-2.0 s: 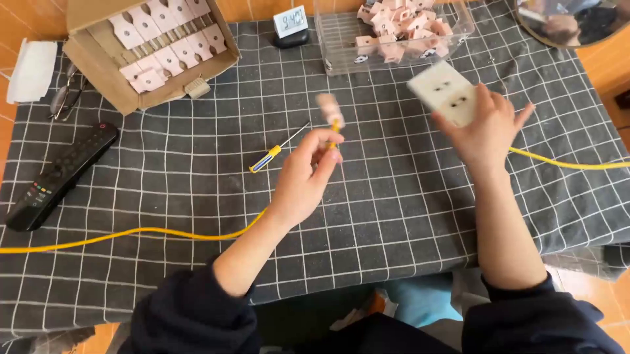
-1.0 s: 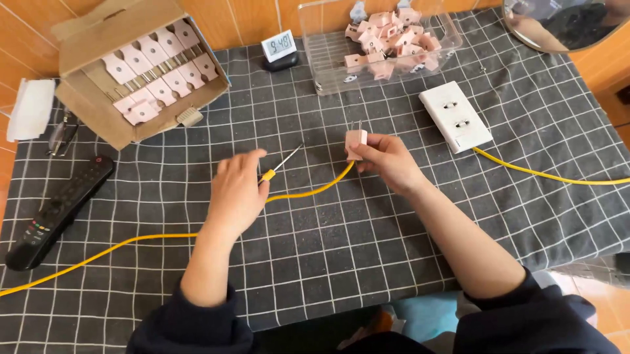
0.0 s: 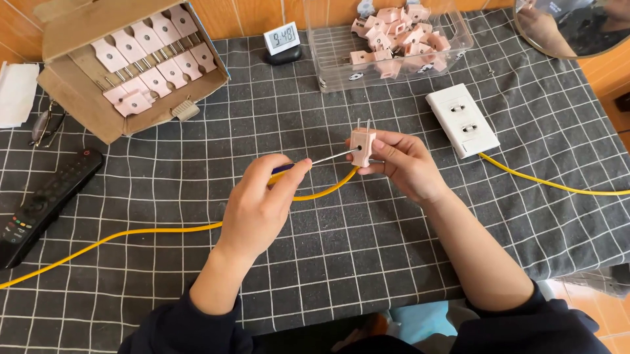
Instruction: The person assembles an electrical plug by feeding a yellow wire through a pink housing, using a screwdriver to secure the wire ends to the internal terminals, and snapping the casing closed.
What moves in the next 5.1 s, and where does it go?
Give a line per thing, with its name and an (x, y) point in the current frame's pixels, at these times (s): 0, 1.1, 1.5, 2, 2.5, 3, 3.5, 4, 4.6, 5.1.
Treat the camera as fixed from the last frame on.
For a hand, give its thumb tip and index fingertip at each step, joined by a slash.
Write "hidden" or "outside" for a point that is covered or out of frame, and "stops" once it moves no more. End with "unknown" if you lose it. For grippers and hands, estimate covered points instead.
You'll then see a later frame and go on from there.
yellow-handled screwdriver: (298, 167) (305, 165) (304, 165) (299, 161) (297, 168) (301, 168) (303, 166) (303, 165) (298, 170) (316, 199)
metal plug prong: (368, 125) (367, 128) (366, 126) (362, 128) stops
left hand: (291, 176)/(305, 166) (299, 169)/(305, 148) (298, 171)/(304, 143) (294, 162)/(304, 152) (288, 157)/(296, 164) (295, 159)/(293, 145) (307, 169)/(304, 143) (302, 171)/(310, 151) (292, 160)/(297, 174) (315, 205)/(319, 193)
right hand: (371, 142)/(354, 132) (366, 149)/(362, 133) (365, 147)/(363, 132) (360, 150)/(358, 134) stops

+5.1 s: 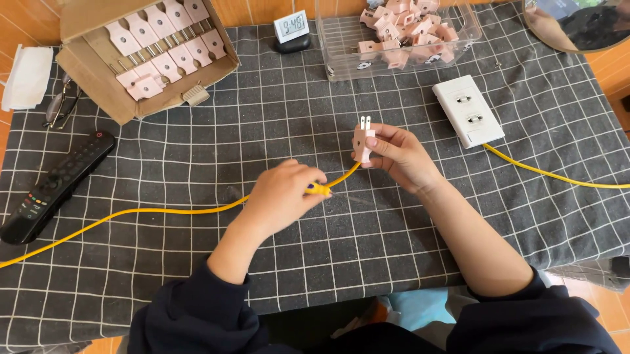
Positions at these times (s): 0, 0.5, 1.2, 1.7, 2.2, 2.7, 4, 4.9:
yellow-handled screwdriver: (322, 190) (330, 202) (333, 198) (336, 189) (319, 159) (322, 161) (318, 161) (312, 167)
yellow cable: (197, 211) (198, 216) (203, 220) (207, 221) (209, 225) stops
pink plug housing half: (367, 145) (380, 134) (401, 132) (422, 127) stops
pink plug cover half: (358, 144) (372, 136) (395, 134) (400, 130) stops
metal plug prong: (368, 123) (371, 130) (375, 137) (383, 138) (383, 142) (381, 144) (375, 147) (370, 150)
metal plug prong: (362, 123) (374, 122) (388, 121) stops
left hand: (320, 197)/(325, 184) (320, 205)/(329, 196) (321, 198)/(330, 189) (346, 202)/(344, 169) (312, 165)/(323, 152) (309, 164)/(323, 159) (308, 163)/(322, 155) (305, 156)/(312, 150)
right hand: (365, 140)/(356, 131) (378, 132)/(378, 115) (391, 136)/(396, 122) (384, 135)/(374, 131) (389, 139)/(379, 136) (386, 140)/(377, 137) (376, 141)/(371, 140) (368, 151)/(367, 145)

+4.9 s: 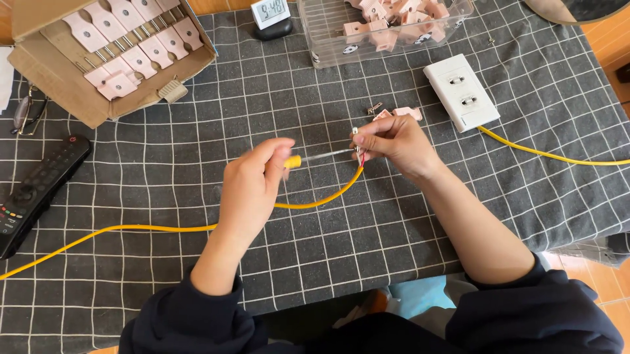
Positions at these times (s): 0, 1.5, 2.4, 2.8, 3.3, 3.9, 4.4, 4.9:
yellow-handled screwdriver: (294, 161) (331, 204) (323, 199) (324, 198) (299, 182) (305, 186) (303, 176) (317, 155)
pink plug housing half: (408, 113) (408, 113) (397, 118) (406, 112) (341, 160) (340, 178) (337, 176) (370, 122)
metal plug prong: (355, 140) (340, 183) (336, 179) (337, 179) (327, 163) (331, 175) (326, 168) (362, 112)
left hand: (286, 150)/(293, 144) (319, 199)/(340, 184) (321, 184)/(329, 182) (320, 184)/(329, 182) (314, 168)/(321, 162) (319, 179)/(328, 169) (313, 174)/(319, 159) (309, 167)/(317, 153)
right hand: (353, 140)/(352, 134) (339, 186)/(331, 185) (384, 129)/(399, 103) (393, 118)/(398, 101) (331, 167)/(334, 178) (320, 189)/(339, 202) (327, 176)/(339, 199) (363, 121)/(365, 153)

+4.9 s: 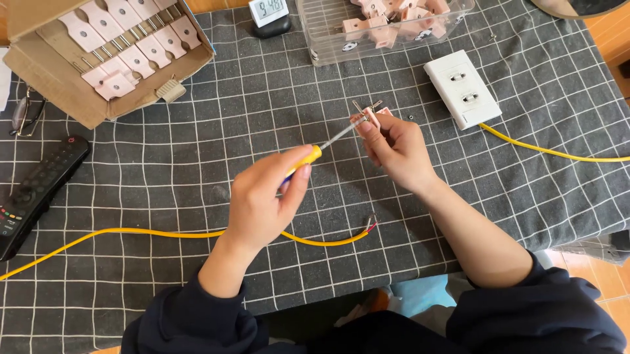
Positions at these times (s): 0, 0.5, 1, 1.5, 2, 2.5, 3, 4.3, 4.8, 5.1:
yellow-handled screwdriver: (314, 153) (312, 158) (312, 156) (308, 156) (309, 158) (311, 165) (303, 158) (306, 151) (296, 152) (297, 153)
pink plug housing half: (367, 120) (369, 121) (369, 128) (365, 132) (369, 124) (367, 125) (367, 130) (366, 129) (371, 119) (419, 80)
metal plug prong: (359, 110) (359, 111) (357, 117) (353, 120) (359, 114) (357, 115) (355, 117) (355, 117) (361, 107) (421, 68)
left hand: (306, 166)/(314, 151) (305, 165)/(312, 153) (308, 163)/(314, 149) (309, 163)/(306, 135) (309, 164)/(309, 153) (304, 163)/(309, 164) (308, 160)/(306, 146) (297, 158)/(310, 155) (290, 156)/(300, 139) (294, 159)/(300, 140)
right hand: (361, 119)/(363, 151) (362, 124)/(366, 154) (364, 129)/(368, 144) (357, 133)/(370, 150) (363, 125)/(374, 150) (361, 126)/(372, 150) (361, 128)/(370, 151) (360, 131)/(373, 152) (364, 120)/(366, 139) (418, 78)/(401, 86)

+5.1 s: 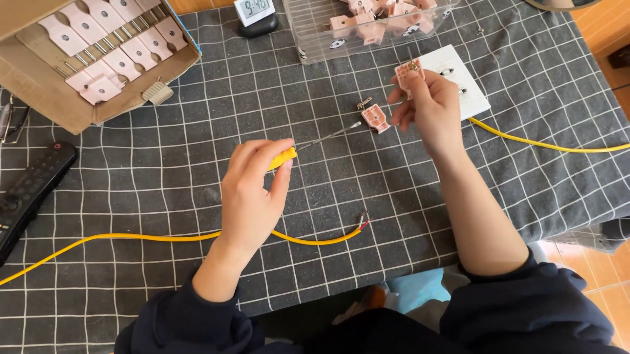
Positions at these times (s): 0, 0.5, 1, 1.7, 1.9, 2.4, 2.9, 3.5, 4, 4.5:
yellow-handled screwdriver: (289, 153) (292, 154) (292, 156) (292, 157) (275, 185) (278, 184) (270, 187) (230, 174) (265, 192) (266, 196)
pink plug housing half: (409, 77) (375, 98) (352, 122) (327, 155) (331, 151) (348, 147) (352, 153) (342, 145) (324, 162) (321, 168)
metal plug prong: (412, 65) hidden hidden (316, 145) (322, 140) (337, 131) (343, 136) (336, 128) (315, 149) (310, 155)
metal plug prong: (363, 103) hidden hidden hidden hidden (309, 168) (313, 174) (301, 167) (315, 170) (311, 171)
left hand: (286, 160)/(292, 141) (288, 160)/(296, 143) (287, 162)/(296, 144) (288, 163)/(296, 145) (287, 161)/(293, 152) (303, 176)/(309, 151) (312, 179)/(318, 158) (294, 164)/(287, 152) (303, 166)/(311, 162) (298, 166)/(306, 163)
right hand: (409, 75)/(393, 83) (378, 95)/(366, 101) (348, 119)/(340, 126) (324, 153)/(312, 161) (329, 147)/(316, 155) (349, 141)/(336, 166) (355, 147)/(344, 173) (347, 142)/(328, 161) (323, 159)/(319, 177) (320, 165)/(316, 184)

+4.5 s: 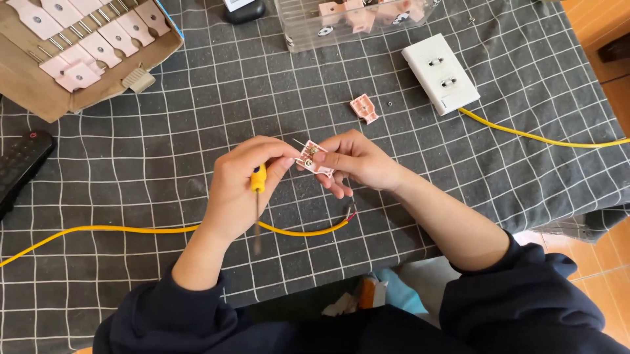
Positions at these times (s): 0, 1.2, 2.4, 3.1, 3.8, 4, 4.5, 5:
yellow-handled screwdriver: (258, 187) (275, 182) (287, 136) (268, 138) (241, 123) (236, 128) (245, 128) (245, 128)
pink plug housing half: (314, 158) (315, 171) (340, 124) (340, 124) (384, 75) (379, 82) (325, 132) (337, 110)
pink plug cover half: (364, 108) (364, 108) (364, 108) (364, 108) (364, 108) (364, 108) (312, 149) (307, 162)
metal plug prong: (303, 146) (305, 159) (339, 111) (337, 111) (386, 59) (377, 66) (357, 84) (338, 100)
metal plug prong: (303, 161) (300, 168) (329, 112) (330, 111) (375, 61) (367, 69) (347, 87) (328, 103)
left hand: (291, 156)/(299, 153) (286, 168)/(296, 158) (277, 169)/(277, 154) (264, 162)/(285, 162) (241, 140)/(242, 124) (231, 159)/(238, 143) (280, 159)/(286, 147) (308, 167)/(309, 162)
right hand: (314, 155)/(310, 175) (307, 177)/(311, 188) (331, 129)/(329, 143) (333, 128)/(338, 141) (377, 73)/(372, 85) (371, 84)/(372, 92) (314, 131)/(308, 148) (333, 109)/(324, 121)

